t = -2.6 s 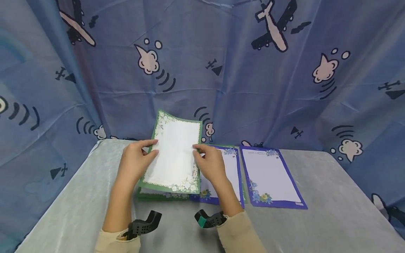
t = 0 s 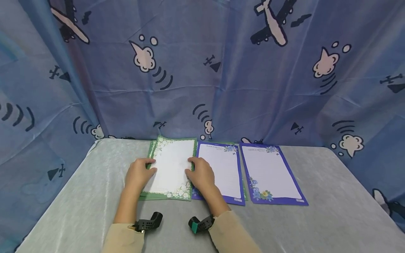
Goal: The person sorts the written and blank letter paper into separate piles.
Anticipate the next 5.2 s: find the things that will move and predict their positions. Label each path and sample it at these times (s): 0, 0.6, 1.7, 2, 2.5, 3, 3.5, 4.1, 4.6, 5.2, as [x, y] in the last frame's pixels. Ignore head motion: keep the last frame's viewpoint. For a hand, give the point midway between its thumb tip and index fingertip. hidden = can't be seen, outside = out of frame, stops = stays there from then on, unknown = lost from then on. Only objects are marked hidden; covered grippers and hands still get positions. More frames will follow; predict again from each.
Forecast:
blue floral-bordered letter paper: [221, 171] [221, 171] [221, 171] [221, 171] [221, 171] [222, 176] [223, 176] [226, 171] [231, 173] [232, 180]
left hand: [163, 164] [161, 162] [159, 162] [167, 157] [200, 166] [210, 173] [210, 175] [209, 174] stops
right hand: [194, 164] [194, 162] [189, 162] [199, 168] [239, 167] [241, 170] [241, 170] [246, 167] [247, 167] [245, 170]

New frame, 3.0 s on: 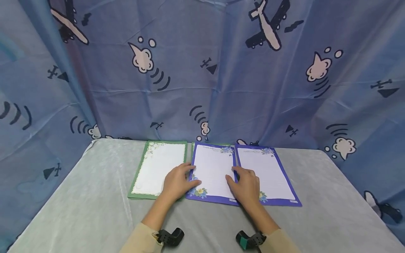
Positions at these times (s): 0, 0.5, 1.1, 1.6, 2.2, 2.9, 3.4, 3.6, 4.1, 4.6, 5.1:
blue floral-bordered letter paper: [213, 172] [213, 172] [214, 168] [216, 169] [215, 173] [215, 176] [216, 173] [220, 169] [233, 160] [258, 157] [268, 156]
left hand: [205, 174] [205, 176] [204, 174] [204, 173] [201, 173] [204, 172] [204, 168] [206, 167] [221, 157] [241, 153] [250, 154]
right hand: [236, 171] [236, 171] [241, 168] [243, 168] [240, 170] [235, 165] [237, 162] [243, 159] [257, 157] [286, 155] [295, 157]

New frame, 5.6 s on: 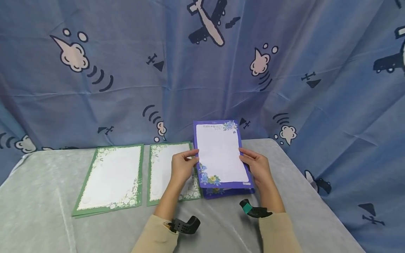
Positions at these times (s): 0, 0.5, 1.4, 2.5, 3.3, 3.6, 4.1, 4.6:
blue floral-bordered letter paper: [221, 153] [221, 160] [217, 166] [213, 166] [209, 164] stops
green floral-bordered letter paper: [166, 173] [166, 173] [166, 173] [167, 172] [162, 168] [163, 161] [164, 159] [168, 159]
left hand: [205, 154] [211, 160] [211, 167] [162, 166] [158, 164] [158, 158] [161, 157] [164, 156]
right hand: [247, 152] [248, 155] [242, 161] [242, 161] [209, 159] [206, 158] [205, 155] [209, 155]

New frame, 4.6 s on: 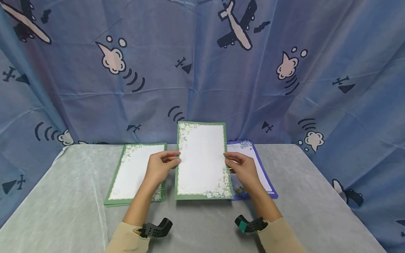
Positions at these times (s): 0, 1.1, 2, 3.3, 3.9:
green floral-bordered letter paper: [202, 160] [200, 162] [171, 161] [140, 172] [141, 173]
left hand: [187, 156] [186, 155] [157, 152] [130, 165] [131, 167]
right hand: [231, 157] [228, 157] [202, 153] [169, 166] [166, 165]

